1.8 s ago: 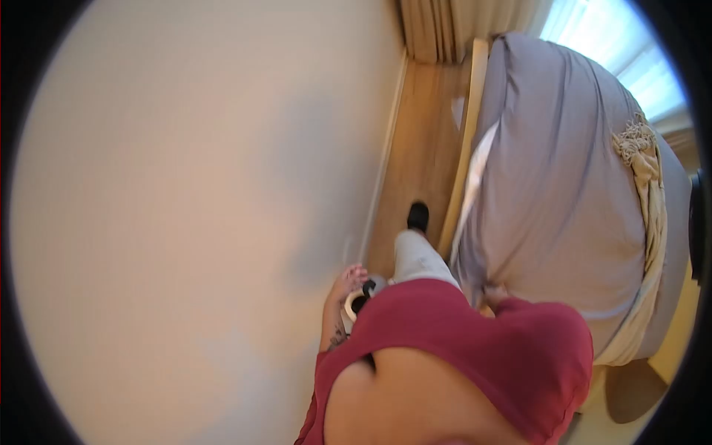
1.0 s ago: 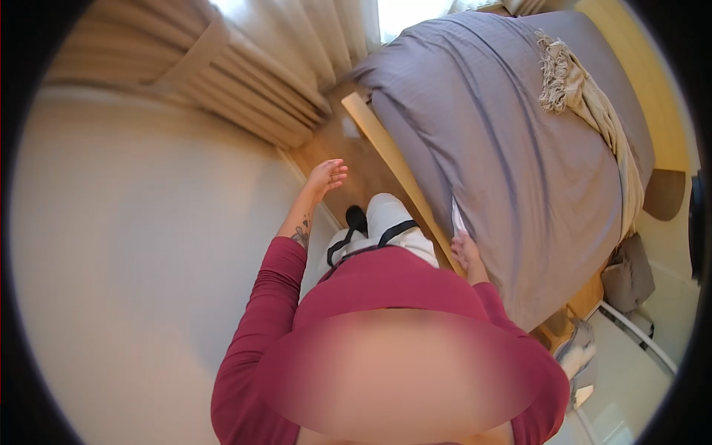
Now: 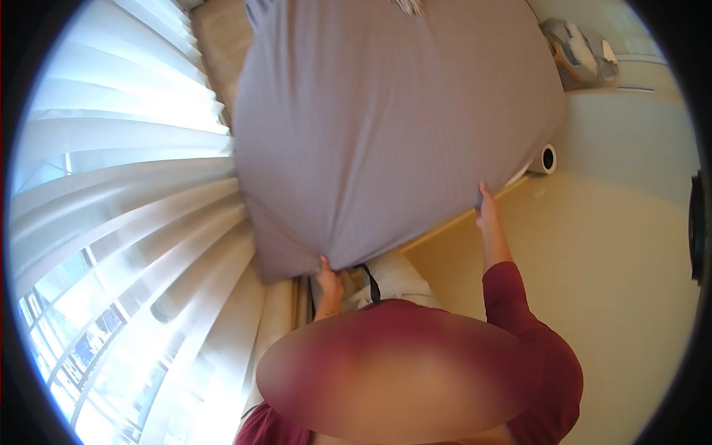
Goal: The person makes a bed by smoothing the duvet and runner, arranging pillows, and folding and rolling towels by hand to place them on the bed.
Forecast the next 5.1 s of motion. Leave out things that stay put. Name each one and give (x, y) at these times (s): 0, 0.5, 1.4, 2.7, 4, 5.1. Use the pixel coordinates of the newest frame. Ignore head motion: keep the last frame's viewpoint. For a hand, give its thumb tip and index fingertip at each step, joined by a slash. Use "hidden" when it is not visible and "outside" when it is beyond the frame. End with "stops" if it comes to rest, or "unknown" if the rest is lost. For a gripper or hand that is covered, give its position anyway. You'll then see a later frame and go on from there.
gray-lilac duvet: (400, 100) (370, 53) outside outside (314, 9) outside
left hand: (321, 252)/(324, 251) (222, 196)/(230, 192) outside outside (255, 39)/(261, 49) (257, 9)/(260, 17)
right hand: (480, 180)/(480, 182) (356, 189)/(383, 158) outside outside outside outside

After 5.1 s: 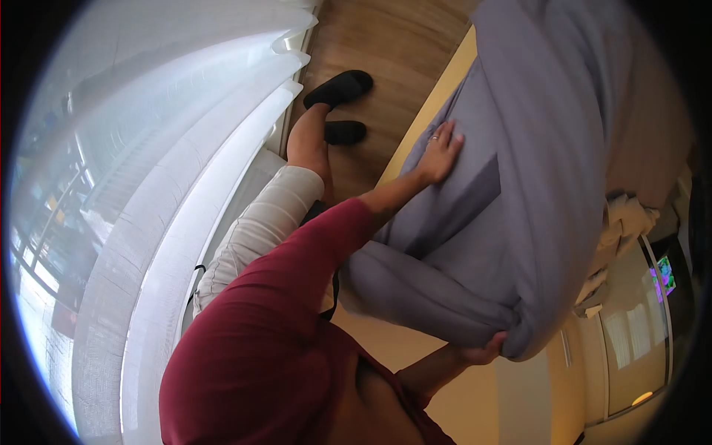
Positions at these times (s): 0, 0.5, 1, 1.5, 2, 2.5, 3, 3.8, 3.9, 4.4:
gray-lilac duvet: (556, 167) (542, 189) (548, 200) (545, 178) (468, 152) (462, 131) (559, 186) stops
cream fringed bed runner: (617, 228) (617, 228) (617, 228) (617, 228) (617, 228) (617, 228) (608, 293) (593, 313) (590, 306) (601, 349)
left hand: (463, 136)/(452, 120) (455, 115)/(465, 122) (456, 124)/(449, 121) (436, 141)/(440, 141) (344, 91)/(362, 108) (377, 79)/(368, 74) (574, 229)/(579, 213) (563, 210)/(566, 181) (555, 205)/(571, 179) (611, 396)/(627, 371)
right hand: (504, 335)/(522, 309) (488, 344)/(514, 330) (490, 336)/(521, 327) (486, 310)/(521, 303) (334, 209)/(350, 181) (468, 265)/(473, 260) (516, 286)/(514, 283) (469, 327)/(463, 313) (471, 310)/(471, 308) (491, 290)/(496, 281)

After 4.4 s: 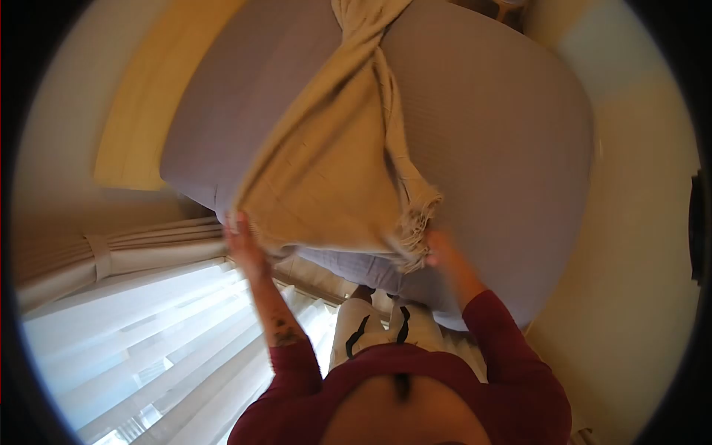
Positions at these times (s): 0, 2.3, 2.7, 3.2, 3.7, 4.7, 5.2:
cream fringed bed runner: (345, 111) (437, 86) (467, 176) (464, 126) (457, 71) (402, 212) (384, 119)
left hand: (258, 215)/(256, 199) (134, 41)/(165, 24) (322, 234)/(335, 233) unknown

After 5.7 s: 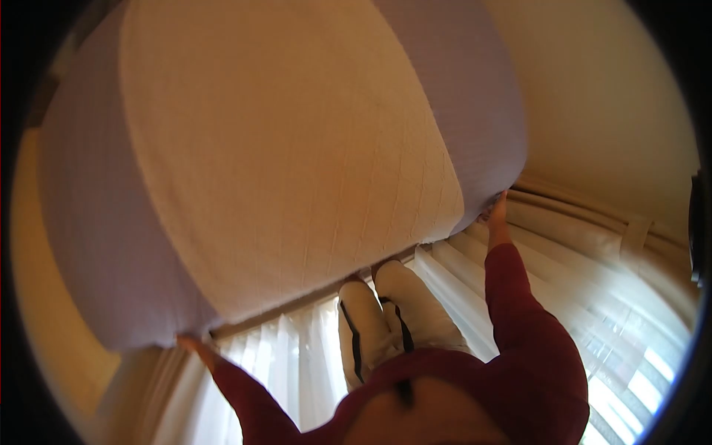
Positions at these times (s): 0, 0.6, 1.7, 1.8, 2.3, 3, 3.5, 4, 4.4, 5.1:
gray-lilac duvet: (289, 133) (308, 153) (295, 80) (295, 80) (295, 80) (340, 25) (359, 3) (386, 15) stops
cream fringed bed runner: (289, 133) (289, 133) (289, 133) (289, 133) (289, 133) (289, 133) (289, 133) (289, 133) outside outside
left hand: (173, 330)/(173, 325) (173, 330)/(170, 333) (522, 176)/(518, 145) (521, 179)/(516, 146) (522, 100)/(511, 108) (489, 17)/(485, 17) (488, 7)/(482, 14) outside outside outside
right hand: (502, 186)/(492, 191) (514, 178)/(510, 177) (594, 173)/(587, 173) (604, 159)/(598, 157) (590, 54)/(585, 53) outside outside unknown

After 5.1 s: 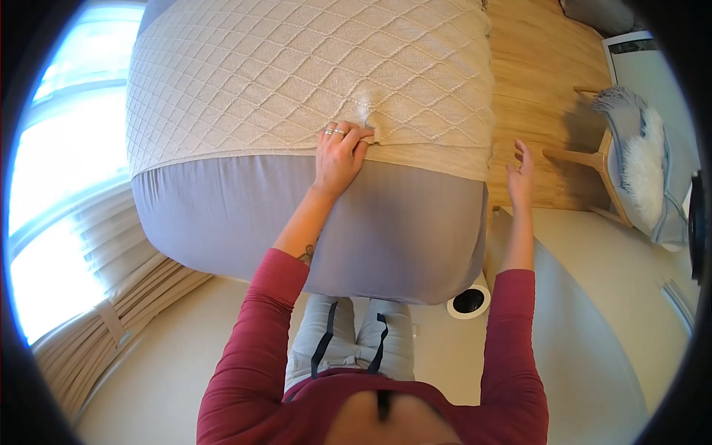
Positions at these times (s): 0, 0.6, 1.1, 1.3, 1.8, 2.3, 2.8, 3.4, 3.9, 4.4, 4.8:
cream fringed bed runner: (317, 78) (321, 78) (299, 70) (288, 61) (277, 51) (310, 48) (321, 42) stops
left hand: (368, 138)/(371, 131) (407, 142)/(415, 133) (392, 173)/(390, 152) (272, 165)/(254, 160) (164, 144)/(172, 142) (182, 152)/(190, 148) (439, 234)/(433, 207) (479, 234)/(486, 215) (487, 177)/(479, 181) (532, 85)/(532, 92) (491, 37)/(493, 47)
right hand: (511, 157)/(517, 143) (569, 149)/(572, 140) (508, 171)/(512, 168) (498, 182)/(486, 189) (526, 144)/(518, 138) (522, 167)/(524, 161) (455, 313)/(455, 310) (540, 292)/(538, 286) (619, 135)/(615, 135) outside outside

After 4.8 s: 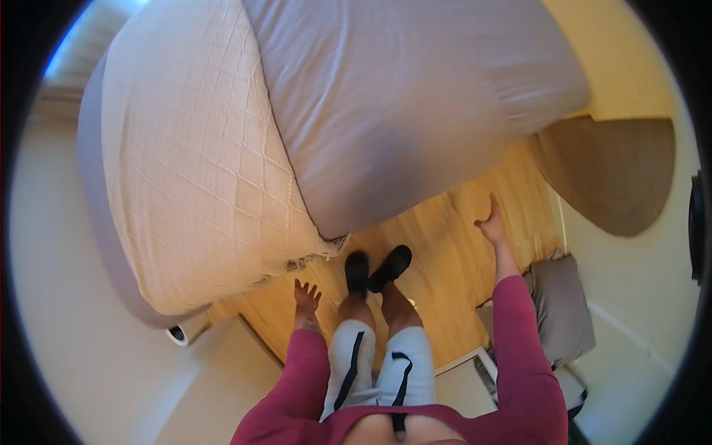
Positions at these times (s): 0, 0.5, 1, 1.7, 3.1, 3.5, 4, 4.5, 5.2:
gray-lilac duvet: (345, 111) (349, 160) (293, 141) (293, 141) (213, 153) (334, 24) stops
cream fringed bed runner: (189, 150) (220, 199) (242, 200) (201, 173) (207, 48) (207, 48) (207, 48) hidden hidden
gray pillow: (506, 320) (506, 320) (506, 320) (506, 320) (506, 320) (506, 320) (506, 320) (506, 320) (509, 339)
left hand: (295, 276)/(299, 276) (320, 276)/(324, 272) (268, 305)/(270, 307) (164, 332)/(173, 323) (132, 313)/(136, 308) (233, 327)/(237, 322) (608, 330)/(597, 323) (562, 273)/(559, 266) (589, 310)/(588, 300)
right hand: (474, 218)/(488, 193) (508, 214)/(506, 206) (466, 192)/(469, 183) (335, 248)/(342, 225) (380, 292)/(384, 293) (464, 395)/(462, 393) (516, 399)/(512, 398) (552, 336)/(558, 330) (553, 349)/(552, 344)

